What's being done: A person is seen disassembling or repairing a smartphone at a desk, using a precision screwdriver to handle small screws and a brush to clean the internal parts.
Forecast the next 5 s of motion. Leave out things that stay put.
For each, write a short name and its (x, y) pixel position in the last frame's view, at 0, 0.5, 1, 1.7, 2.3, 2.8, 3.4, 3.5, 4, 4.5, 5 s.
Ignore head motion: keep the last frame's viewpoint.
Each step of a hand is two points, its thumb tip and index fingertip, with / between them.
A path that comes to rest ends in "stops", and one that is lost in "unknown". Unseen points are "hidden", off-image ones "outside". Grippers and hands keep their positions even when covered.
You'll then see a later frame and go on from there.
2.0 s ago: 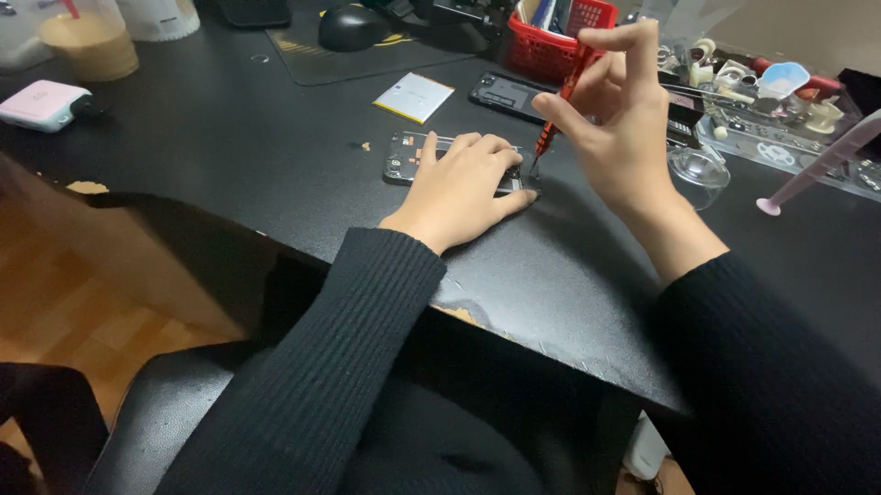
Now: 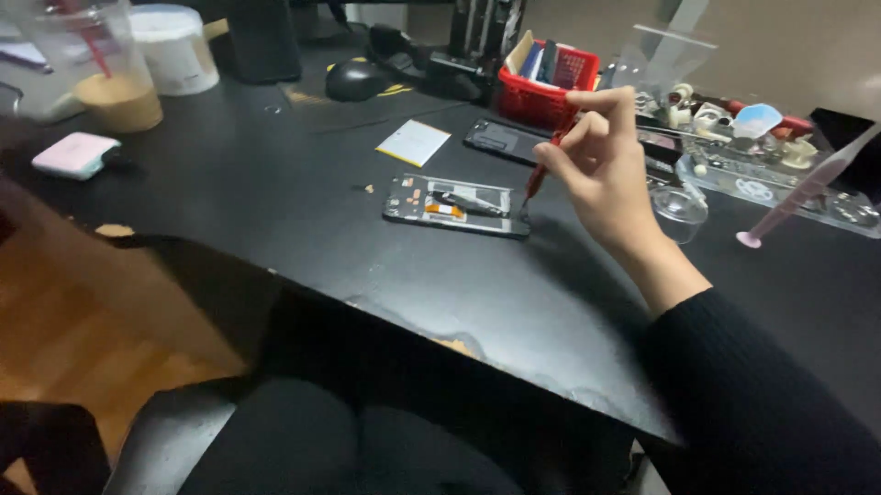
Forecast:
red precision screwdriver: (551, 148) (540, 184) (553, 148) (550, 155) (553, 151) (547, 156) (553, 155) (549, 156) (552, 151) (553, 154) (650, 120)
opened smartphone body: (456, 206) (456, 206) (456, 206) (456, 206) (477, 206) (475, 206) (480, 208) (480, 207) (474, 208) stops
right hand: (534, 147)/(572, 98) (530, 180)/(554, 133) (552, 146)/(567, 96) (536, 151)/(566, 112) (553, 148)/(569, 109) (534, 153)/(559, 111) (538, 151)/(565, 114) (534, 148)/(561, 113) (548, 157)/(566, 109) (541, 159)/(564, 111) (640, 112)/(698, 79)

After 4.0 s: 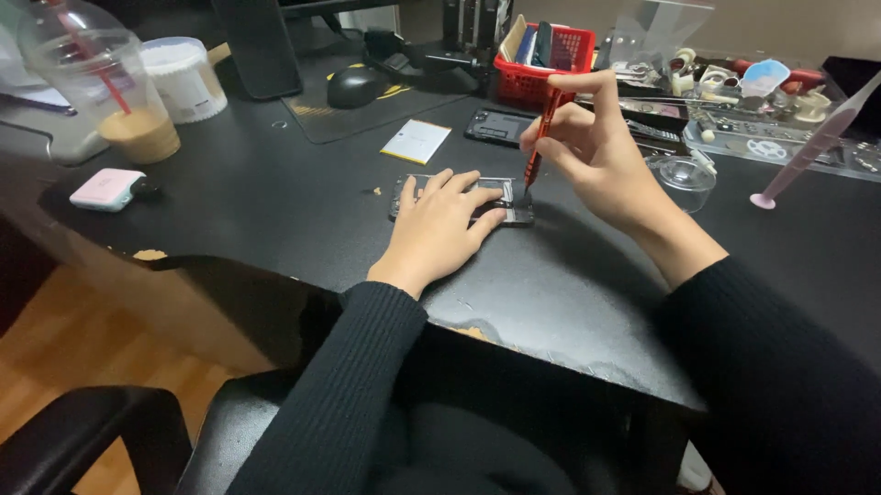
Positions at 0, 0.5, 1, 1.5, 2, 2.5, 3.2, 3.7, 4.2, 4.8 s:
red precision screwdriver: (542, 135) (544, 137) (642, 95) (760, 114) (750, 120) (749, 119) (745, 118) (748, 117) (764, 107) (801, 112)
left hand: (501, 211)/(499, 196) (502, 212)/(500, 197) (501, 212)/(499, 196) (507, 215)/(496, 189) (505, 216)/(495, 191) (505, 216)/(495, 191) (504, 217)/(493, 189) (504, 217)/(492, 190) (533, 197)/(528, 173) (673, 157)/(693, 154)
right hand: (538, 140)/(553, 90) (532, 142)/(552, 92) (632, 87)/(689, 50) (763, 105)/(819, 66) (752, 114)/(801, 76) (751, 111)/(801, 73) (749, 112)/(796, 77) (749, 109)/(798, 72) (762, 98)/(804, 79) (842, 82)/outside

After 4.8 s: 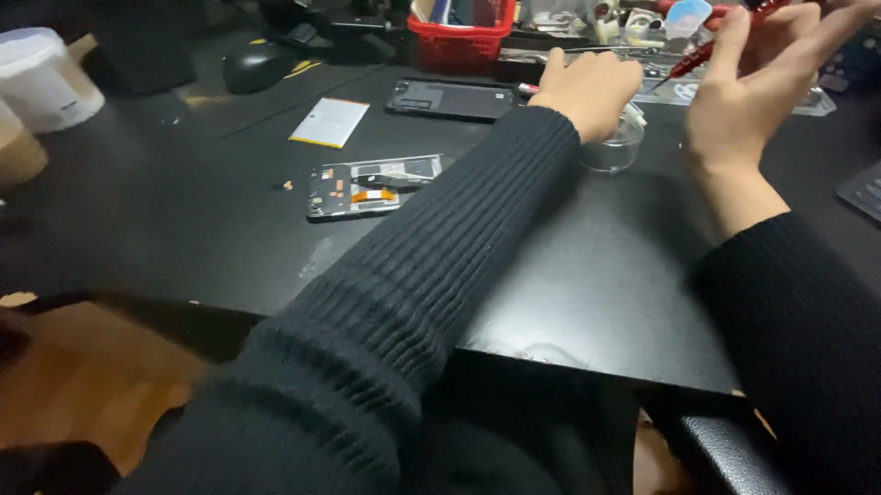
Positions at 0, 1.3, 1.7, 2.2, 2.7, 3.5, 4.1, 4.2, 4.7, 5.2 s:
red precision screwdriver: (716, 41) (707, 29) (718, 23) (702, 28) (658, 34) (676, 20) (668, 23) (668, 23) (639, 30) (604, 44)
left hand: (598, 104)/(618, 99) (607, 109)/(624, 99) (612, 111)/(629, 99) (589, 57)/(566, 71) (538, 87)/(519, 105) (542, 66)/(550, 73) (536, 62)/(547, 69) (536, 63)/(548, 68) (528, 65)/(537, 74) (513, 121)/(518, 129)
right hand: (752, 5)/outside (718, 6)/outside (723, 4)/outside outside (660, 13)/outside outside (674, 1)/outside (674, 3)/outside (635, 17)/(707, 3) (601, 28)/outside

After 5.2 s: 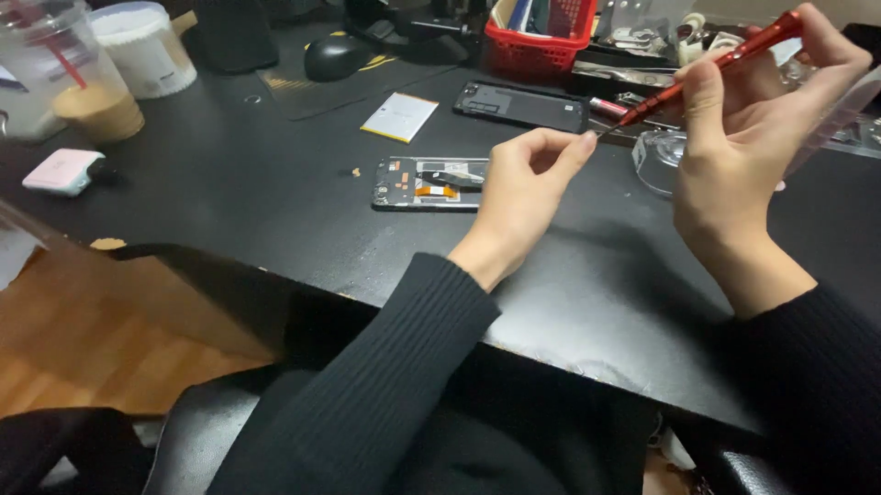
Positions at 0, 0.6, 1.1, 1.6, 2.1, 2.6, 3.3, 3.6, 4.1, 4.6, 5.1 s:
red precision screwdriver: (705, 74) (461, 69) (390, 94) (384, 102) (379, 97) (399, 107) (411, 116) (415, 119) (405, 121) (404, 117) (414, 121)
opened smartphone body: (443, 184) (443, 184) (427, 188) (427, 187) (436, 184) (460, 197) (465, 198) (468, 200) (460, 202) (461, 199) (451, 196)
left hand: (591, 140)/(593, 149) (431, 143)/(434, 153) (320, 99)/(386, 158) (328, 104)/(377, 144) (369, 166)/(373, 131) (423, 214)/(395, 142) (437, 222)/(410, 150) (435, 225)/(411, 153) stops
right hand: (703, 57)/(791, 27) (457, 58)/(490, 31) (384, 80)/(397, 57) (375, 93)/(382, 56) (374, 99)/(377, 43) (391, 109)/(389, 52) (413, 121)/(408, 71) (403, 124)/(415, 71) (382, 139)/(396, 70) (397, 128)/(396, 69) (390, 128)/(410, 72)

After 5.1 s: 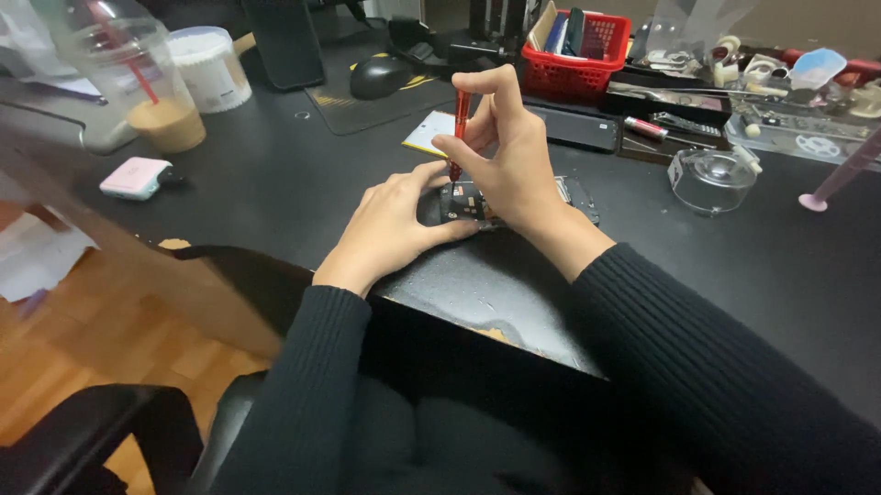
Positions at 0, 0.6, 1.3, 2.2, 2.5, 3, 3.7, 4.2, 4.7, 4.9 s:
red precision screwdriver: (460, 133) (464, 128) (442, 134) (456, 134) stops
left hand: (476, 230)/(451, 169) (467, 230)/(447, 164) (466, 233)/(446, 160) (466, 233)/(441, 160) (467, 233)/(440, 160) (467, 235)/(439, 160) (468, 233)/(443, 161) (466, 237)/(434, 167) stops
right hand: (436, 140)/(460, 88) (457, 130)/(470, 82) (435, 129)/(434, 88) (442, 134)/(458, 84) (445, 132)/(453, 82) (445, 138)/(462, 85) (445, 137)/(456, 91) (448, 135)/(457, 76) stops

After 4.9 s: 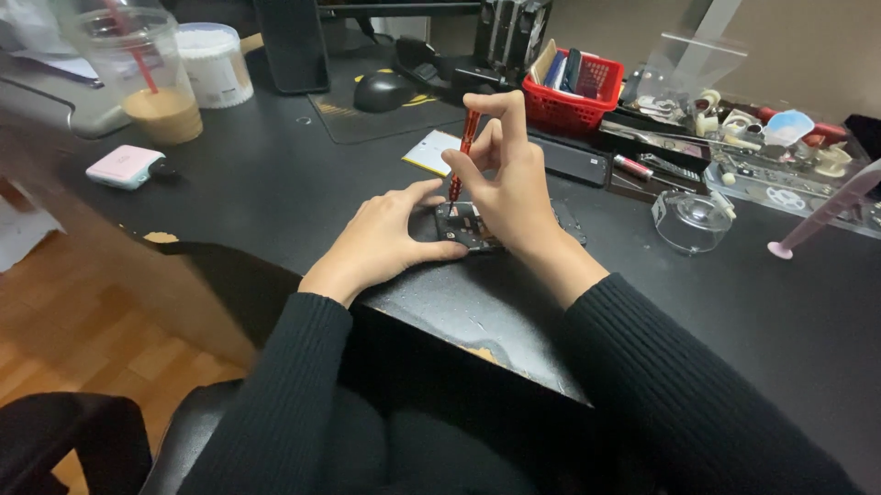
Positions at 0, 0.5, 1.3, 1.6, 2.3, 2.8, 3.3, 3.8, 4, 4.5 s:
red precision screwdriver: (464, 154) (629, 153) (773, 174) (781, 177) (838, 176) (842, 169) (793, 162) (651, 154) (638, 152) (641, 153)
opened smartphone body: (486, 230) (517, 224) (528, 227) (527, 230) (557, 227) stops
left hand: (462, 254)/(435, 184) (471, 241)/(456, 179) (531, 250)/(508, 181) (533, 249)/(510, 182) (701, 210)/(704, 201) (703, 206)/(718, 198) (604, 121)/(601, 130) (524, 151)/(528, 164) (526, 148)/(533, 155) (535, 152)/(541, 153)
right hand: (450, 153)/(472, 102) (624, 148)/(682, 131) (784, 168)/(834, 141) (793, 165)/(849, 142) (846, 163)/outside (845, 159)/outside (802, 156)/(869, 131) (652, 143)/(721, 135) (639, 144)/(710, 146) (637, 145)/(705, 150)

